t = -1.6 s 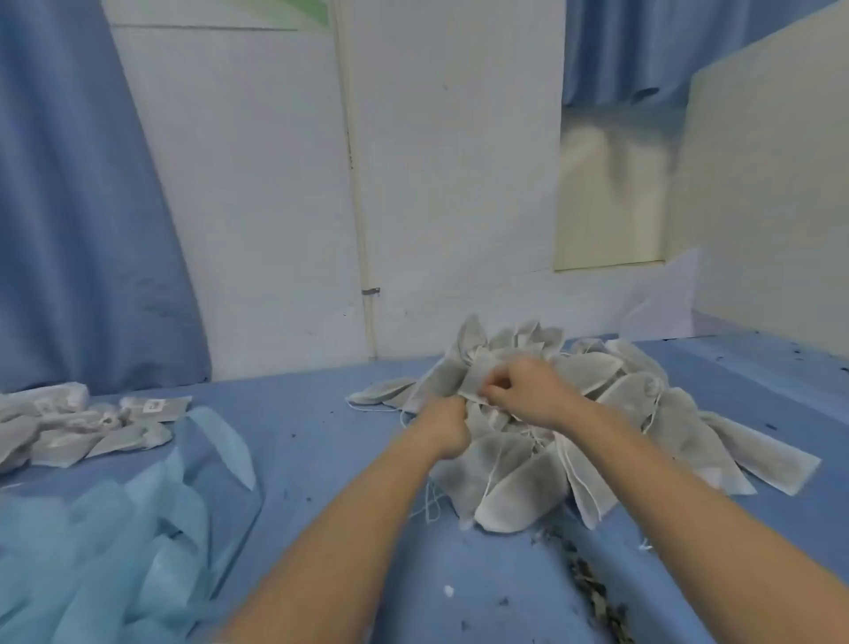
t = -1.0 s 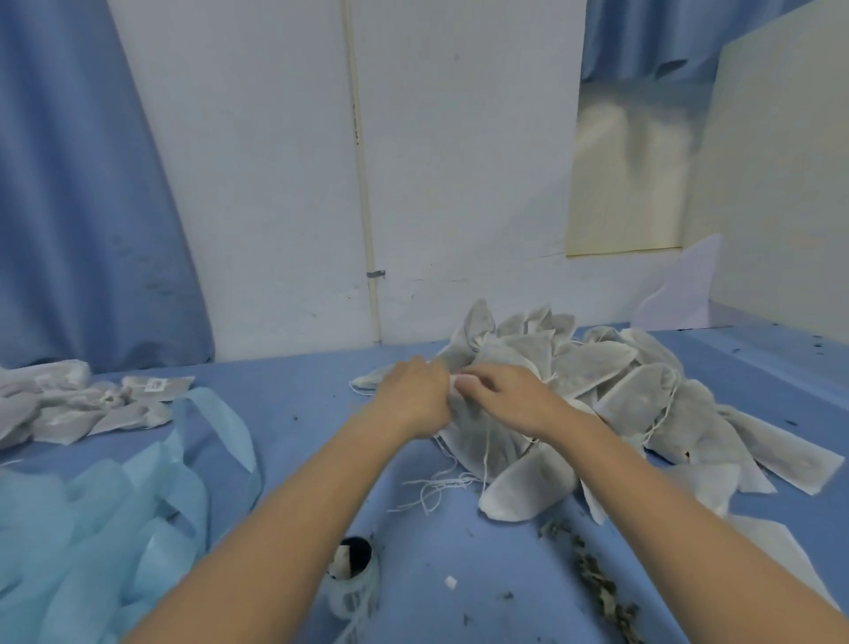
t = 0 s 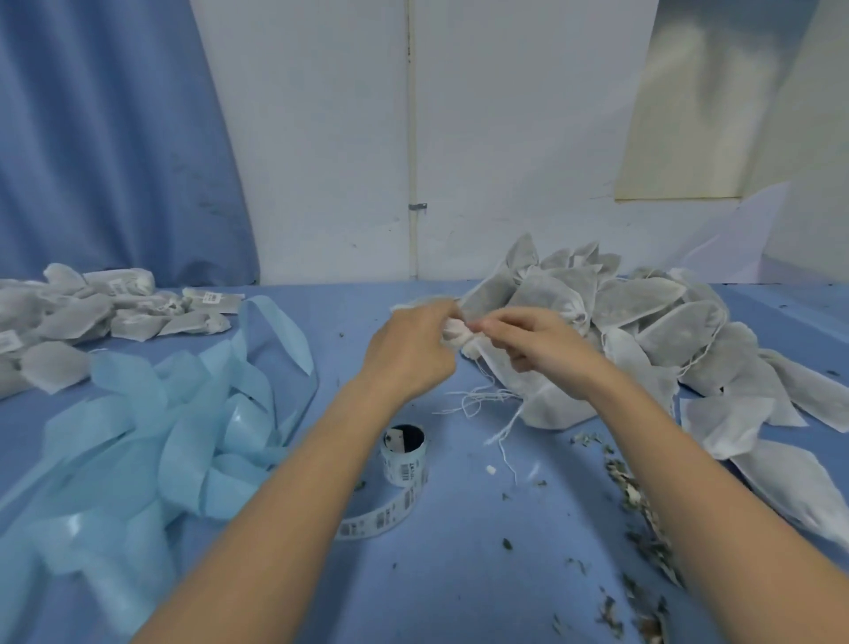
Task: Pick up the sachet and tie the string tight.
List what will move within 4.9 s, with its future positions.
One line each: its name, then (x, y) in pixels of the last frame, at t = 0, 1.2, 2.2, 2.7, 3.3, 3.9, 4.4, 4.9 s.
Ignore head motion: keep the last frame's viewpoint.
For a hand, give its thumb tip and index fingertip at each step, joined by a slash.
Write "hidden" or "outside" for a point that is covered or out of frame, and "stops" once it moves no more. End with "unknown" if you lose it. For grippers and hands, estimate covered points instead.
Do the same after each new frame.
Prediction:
white drawstring sachet: (444, 329) (510, 393) (510, 429) hidden hidden hidden hidden (537, 451)
left hand: (442, 337)/(464, 314) (521, 356)/(519, 356) (505, 365)/(521, 372) (510, 371)/(514, 377) (509, 373)/(511, 360) (515, 372)/(515, 377) (522, 357)/(535, 364) (493, 339)/(503, 341)
right hand: (475, 320)/(464, 332) (533, 377)/(516, 335) (519, 377)/(513, 385) (523, 378)/(518, 381) (523, 380)/(511, 381) (525, 376)/(524, 380) (530, 356)/(522, 362) (528, 352)/(532, 360)

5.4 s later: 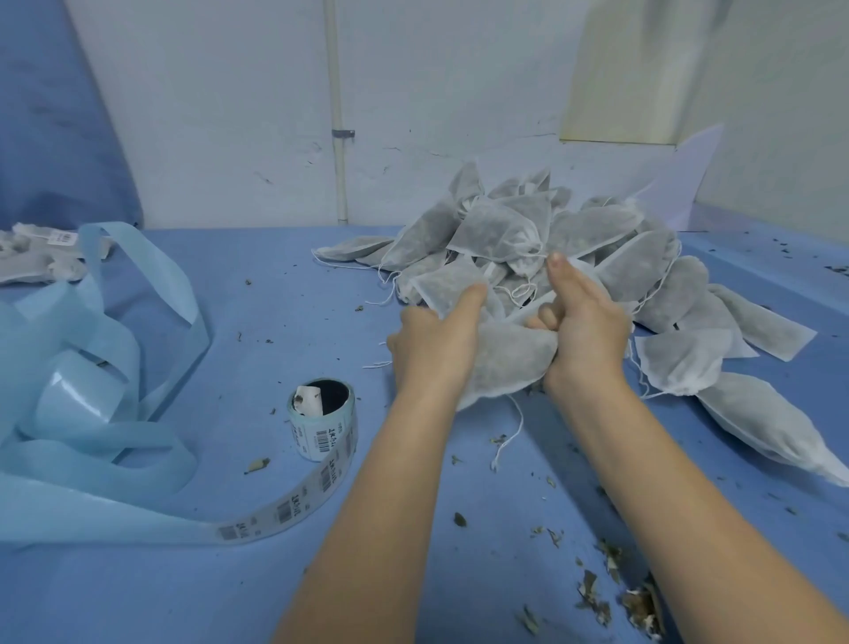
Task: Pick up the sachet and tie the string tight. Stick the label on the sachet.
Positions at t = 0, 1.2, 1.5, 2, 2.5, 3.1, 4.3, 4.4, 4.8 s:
white drawstring sachet: (497, 359) (461, 320) (332, 292) (288, 296) (296, 307) (319, 335) (337, 317) stops
roll of barcode labels on blue backing: (321, 417) (321, 417) (321, 417) (338, 377) (355, 348) (353, 337) (357, 355) stops
left hand: (484, 284)/(453, 313) (421, 279)/(436, 305) (253, 248)/(275, 278) (185, 255)/(199, 278) (202, 266)/(208, 290) (252, 301)/(244, 318) (270, 290)/(259, 314) (265, 290)/(261, 311) (261, 292)/(256, 313)
right hand: (545, 256)/(541, 263) (494, 258)/(476, 262) (391, 393)/(354, 326) (330, 398)/(318, 363) (358, 366)/(339, 330) (270, 402)/(296, 365) (281, 388)/(296, 376) (281, 386)/(295, 378) (278, 396)/(292, 400)

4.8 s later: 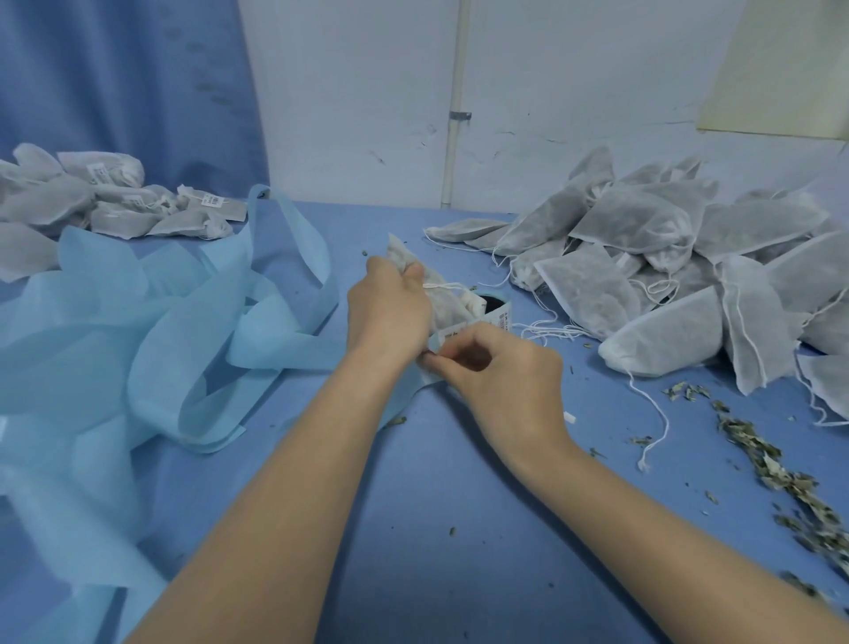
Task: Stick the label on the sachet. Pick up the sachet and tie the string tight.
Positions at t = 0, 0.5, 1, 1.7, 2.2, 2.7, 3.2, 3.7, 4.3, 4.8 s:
white drawstring sachet: (438, 297) (424, 275) (486, 277) (501, 296) (487, 269) (147, 195) stops
white drawstring sachet: (666, 335) (666, 335) (666, 335) (666, 335) (666, 335) (666, 335) (646, 333) (698, 333) (611, 334) (553, 369)
white barcode label: (435, 348) (451, 326) (498, 267) (523, 283) (480, 240) hidden hidden hidden hidden hidden
left hand: (406, 256)/(395, 277) (402, 228)/(394, 253) (480, 234)/(492, 248) (534, 294)/(537, 278) (452, 217)/(470, 256) (459, 205)/(478, 230) (641, 345)/(629, 333) (678, 308)/(684, 295) (673, 341)/(668, 229) (582, 388)/(571, 341)
right hand: (417, 358)/(436, 363) (438, 325)/(461, 326) (492, 253)/(517, 258) (521, 236)/(529, 236) (478, 247)/(509, 248) (441, 180)/(408, 197) (653, 255)/(629, 275) (680, 274)/(648, 316) (648, 310)/(624, 326) (609, 347)/(590, 333)

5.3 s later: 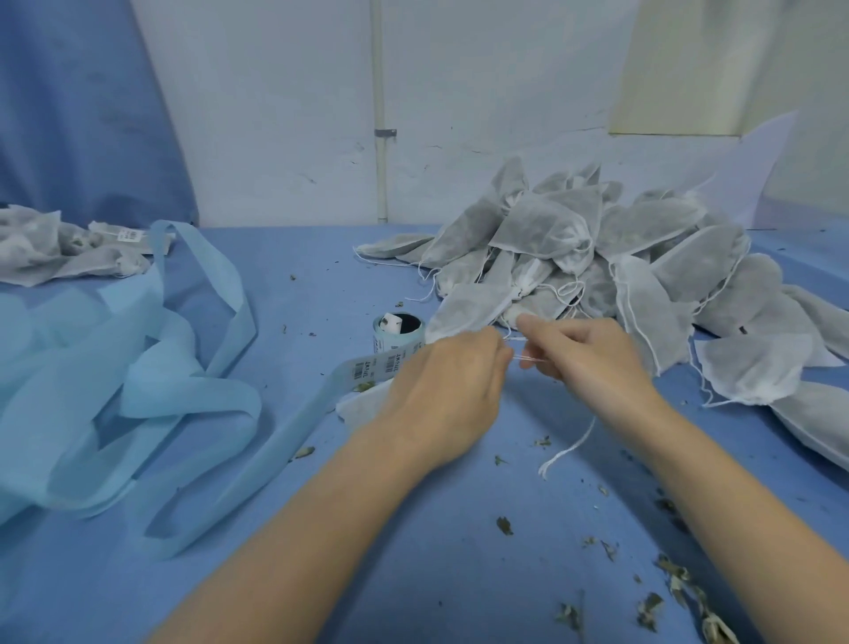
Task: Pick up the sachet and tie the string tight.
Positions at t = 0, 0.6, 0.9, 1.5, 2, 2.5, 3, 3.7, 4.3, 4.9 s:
white drawstring sachet: (385, 402) (365, 422) (364, 432) (374, 429) (366, 430) (350, 416) (362, 427) (363, 433) (367, 419) (488, 472)
left hand: (510, 337)/(495, 360) (487, 332)/(491, 334) (478, 323)/(473, 327) (477, 332)/(489, 344) (461, 329)/(479, 341) (480, 339)/(480, 344) (473, 336)/(485, 356) (490, 344)/(489, 336) (500, 320)/(501, 338) (451, 299)/(464, 310)
right hand: (517, 315)/(518, 362) (518, 349)/(474, 308) (501, 351)/(469, 305) (483, 356)/(460, 336) (479, 359)/(474, 371) (493, 344)/(494, 370) (489, 351)/(489, 359) (500, 347)/(496, 351) (491, 326)/(478, 337) (482, 324)/(486, 335)

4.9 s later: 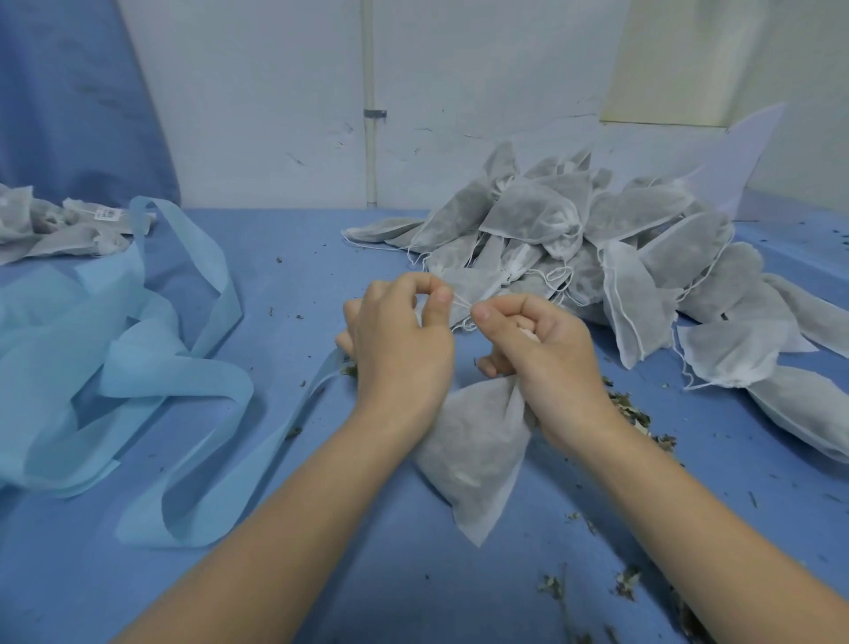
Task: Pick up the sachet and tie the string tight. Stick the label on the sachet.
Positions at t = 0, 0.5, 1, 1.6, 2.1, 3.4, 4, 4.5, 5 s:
white drawstring sachet: (475, 449) (497, 374) (472, 351) (448, 337) (310, 280) (333, 277) (326, 283) (316, 282) (310, 269)
white barcode label: hidden hidden hidden hidden hidden hidden hidden (378, 348) (394, 308)
left hand: (440, 279)/(453, 290) (516, 301)/(471, 311) (477, 317)/(486, 326) (452, 317)/(458, 314) (309, 255)/(292, 268) (329, 266)/(305, 266) (324, 270)/(299, 274) (307, 272)/(280, 277) (306, 254)/(278, 267)
right hand: (471, 305)/(474, 316) (547, 281)/(562, 296) (500, 304)/(498, 299) (485, 313)/(472, 300) (361, 353)/(348, 330) (358, 355)/(345, 364) (349, 347)/(340, 336) (391, 341)/(383, 346) (410, 307)/(404, 311)

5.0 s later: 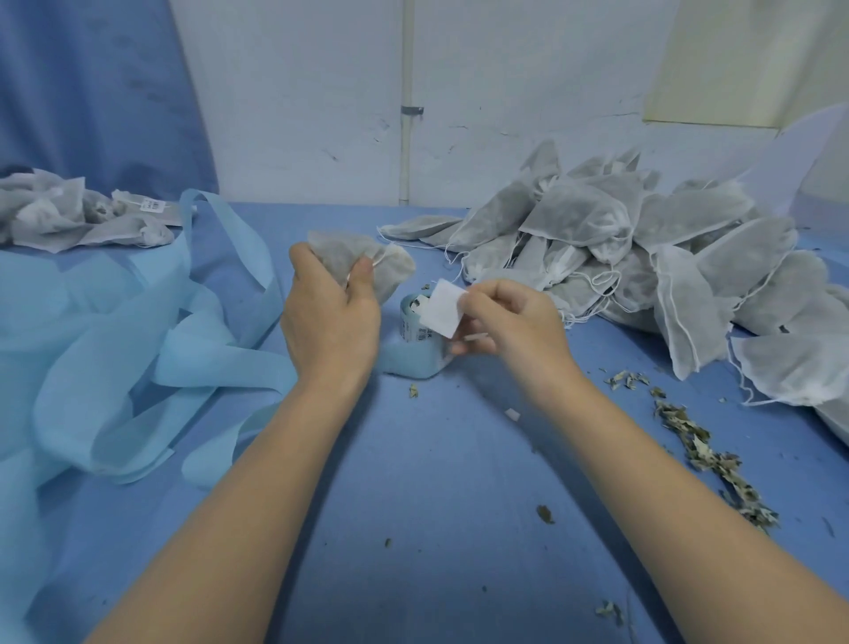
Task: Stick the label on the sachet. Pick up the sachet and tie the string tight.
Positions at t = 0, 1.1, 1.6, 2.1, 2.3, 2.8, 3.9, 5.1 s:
white drawstring sachet: (361, 266) (434, 270) (445, 281) (459, 273) (462, 265) outside hidden hidden
white drawstring sachet: (504, 279) (504, 279) (504, 279) (504, 279) (504, 279) (504, 279) (558, 246) (565, 367)
white barcode label: (443, 308) (453, 273) (455, 278) (444, 261) (442, 262) hidden hidden hidden
left hand: (357, 251)/(329, 263) (446, 247)/(440, 259) (442, 238)/(452, 257) (452, 273)/(453, 261) (435, 251)/(432, 267) (382, 254)/(379, 256) (566, 250)/(553, 263) (627, 337)/(592, 288)
right hand: (459, 308)/(454, 311) (452, 266)/(449, 263) (451, 277)/(458, 219) (461, 268)/(497, 249) (448, 260)/(479, 246) (334, 188)/(321, 166) (573, 278)/(555, 283) (580, 318)/(573, 301)

